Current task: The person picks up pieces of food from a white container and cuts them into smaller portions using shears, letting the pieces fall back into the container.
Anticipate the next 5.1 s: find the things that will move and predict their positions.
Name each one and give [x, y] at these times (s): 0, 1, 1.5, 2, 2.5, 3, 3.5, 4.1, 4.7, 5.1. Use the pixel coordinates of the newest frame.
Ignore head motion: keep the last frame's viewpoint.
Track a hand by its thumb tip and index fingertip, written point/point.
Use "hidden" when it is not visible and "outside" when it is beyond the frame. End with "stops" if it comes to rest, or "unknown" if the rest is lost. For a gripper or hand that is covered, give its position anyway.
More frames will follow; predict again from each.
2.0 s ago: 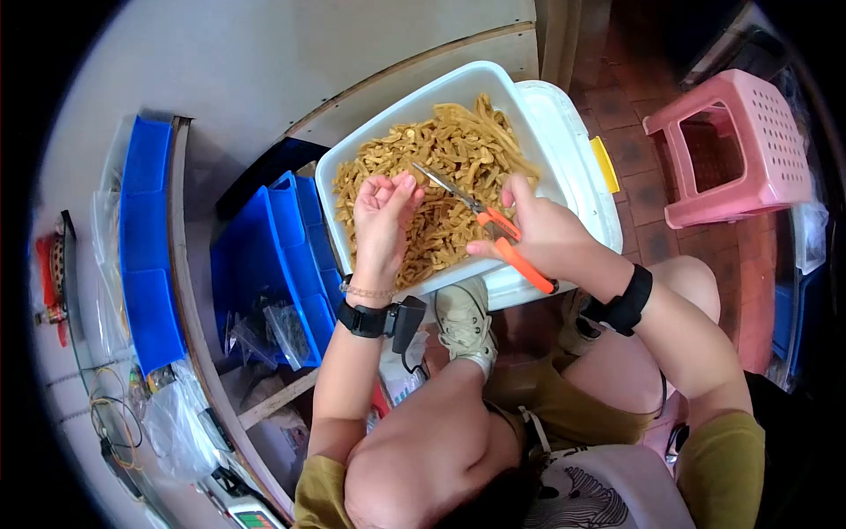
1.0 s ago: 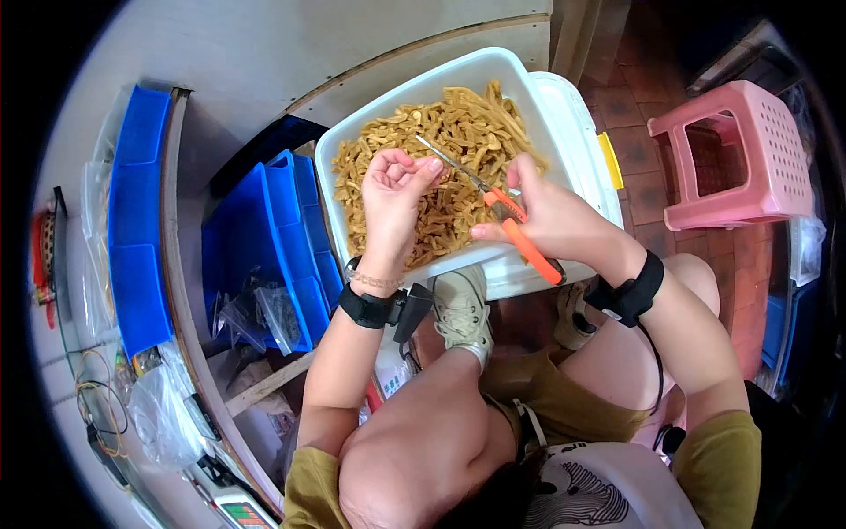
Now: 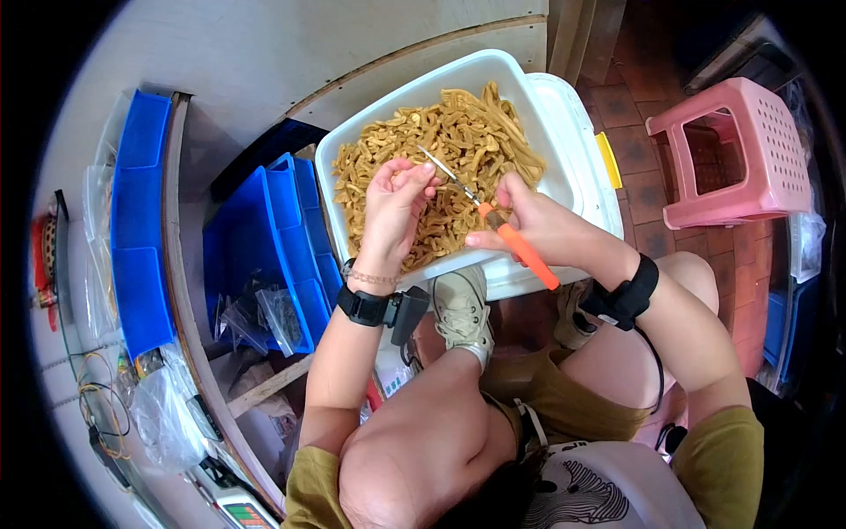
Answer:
orange-handled shears: [485, 209] [567, 103] [583, 80] [574, 87] [511, 153] [492, 192] [508, 173] [563, 164] [563, 183] [565, 197]
broad tan dried food slice: [469, 104] [469, 104] [469, 104] [482, 109] [388, 143] [423, 194] [437, 191] [430, 187] [440, 195] [447, 204]
left hand: [425, 164]/[412, 158] [442, 174]/[441, 159] [516, 168]/[533, 139] [488, 108]/[490, 103] [371, 117]/[375, 119] [435, 168]/[431, 159] [437, 174]/[442, 157] [433, 176]/[433, 142] [447, 198]/[419, 172] [454, 212]/[431, 179]
right hand: [469, 241]/[505, 208] [539, 127]/[583, 113] [553, 97]/[590, 93] [542, 97]/[579, 100] [491, 197]/[524, 136] [481, 234]/[511, 171] [502, 218]/[529, 149] [567, 213]/[586, 134] [569, 229]/[580, 145] [568, 252]/[581, 159]

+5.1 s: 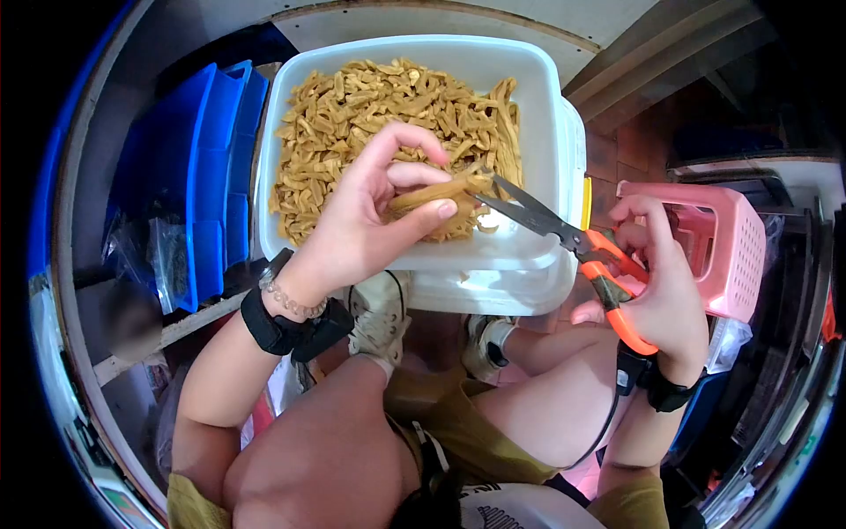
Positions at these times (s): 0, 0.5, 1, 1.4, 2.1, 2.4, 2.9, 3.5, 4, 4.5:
orange-handled shears: [587, 247] [542, 331] [521, 360] [513, 362] [507, 362] [502, 358] [503, 362] [525, 373] [556, 329] [499, 235]
broad tan dried food slice: [439, 194] [477, 267] [504, 303] [506, 307] [502, 306] [499, 312] [494, 316] [504, 301] [495, 238] [450, 206]
left hand: [443, 209]/[436, 154] [481, 267]/[482, 240] [499, 293]/[497, 282] [500, 290]/[498, 286] [491, 289]/[489, 284] [493, 300]/[488, 293] [493, 302]/[487, 294] [497, 287]/[497, 274] [461, 215]/[461, 194] [440, 171]/[449, 166]
right hand: [567, 311]/[620, 215] [512, 372]/[566, 311] [488, 382]/[552, 353] [485, 380]/[540, 355] [479, 375]/[530, 364] [472, 374]/[522, 363] [472, 374]/[522, 370] [512, 390]/[537, 377] [520, 363]/[581, 321] [472, 279]/[535, 223]

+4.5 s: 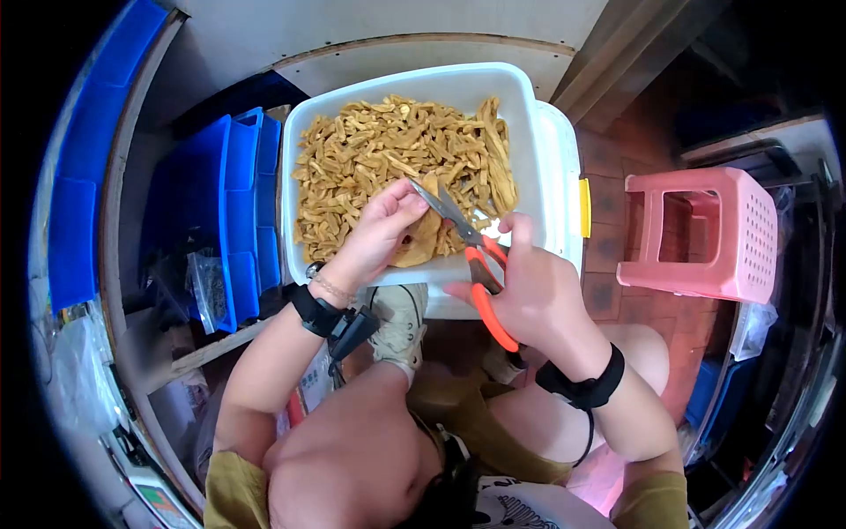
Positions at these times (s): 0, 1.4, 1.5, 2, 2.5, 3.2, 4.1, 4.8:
orange-handled shears: [477, 246] [491, 236] [493, 238] [505, 243] [493, 239] [494, 253] [491, 245] [485, 251]
broad tan dried food slice: [419, 230] [416, 222] [418, 220] [420, 218] [434, 225] [447, 236] [428, 227] [433, 229]
left hand: [425, 197]/[434, 191] [437, 196]/[433, 189] [439, 194]/[439, 188] [431, 184]/[428, 167] [451, 197]/[438, 189] [453, 222]/[446, 212] [437, 196]/[432, 183] [434, 202]/[416, 188]
right hand: [457, 285]/[510, 232] [476, 264]/[523, 226] [477, 264]/[524, 231] [485, 274]/[541, 230] [469, 268]/[526, 234] [473, 282]/[526, 255] [467, 275]/[524, 240] [463, 276]/[518, 243]

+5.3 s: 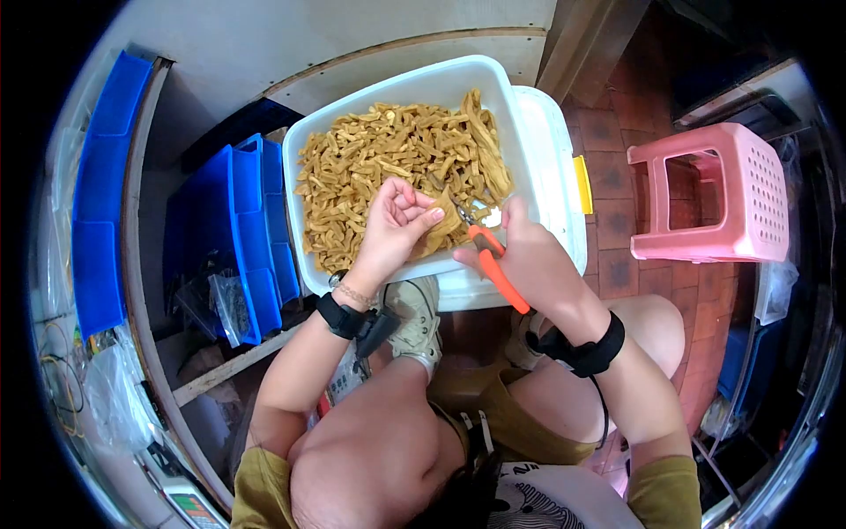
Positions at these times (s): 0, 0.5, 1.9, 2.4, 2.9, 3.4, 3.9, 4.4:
broad tan dried food slice: [438, 224] [410, 219] [429, 224] [423, 216] [417, 211] [405, 218] [412, 219] [418, 222]
left hand: [436, 208]/[414, 196] [402, 182]/[383, 176] [443, 211]/[436, 221] [434, 203]/[430, 202] [429, 197]/[429, 193] [410, 190]/[412, 185] [422, 190]/[423, 185] [425, 198]/[425, 196]
right hand: [460, 251]/[510, 221] [455, 269]/[508, 229] [453, 266]/[505, 221] [458, 259]/[506, 215] [462, 249]/[517, 208] [459, 266]/[508, 218] [447, 272]/[496, 223] [459, 267]/[505, 222]

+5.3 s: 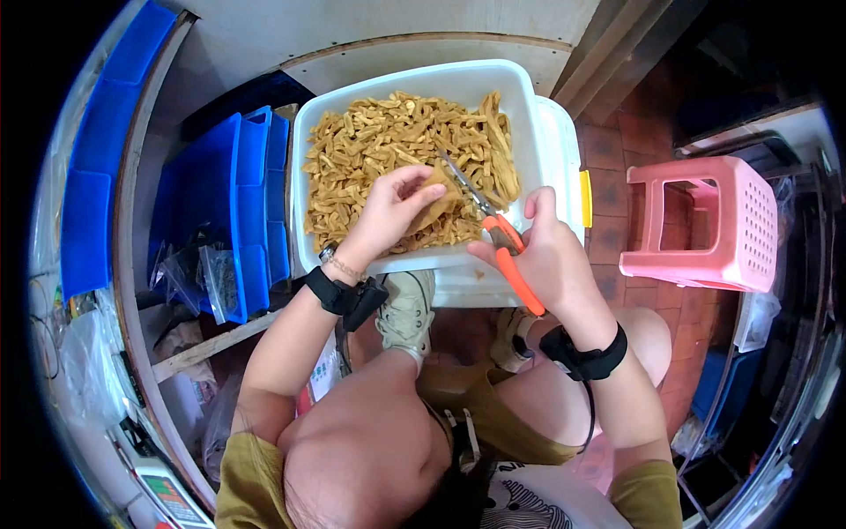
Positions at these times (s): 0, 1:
left hand: [442, 183]/[441, 180] [421, 174]/[418, 169]
right hand: [473, 244]/[529, 210] [464, 258]/[516, 221]

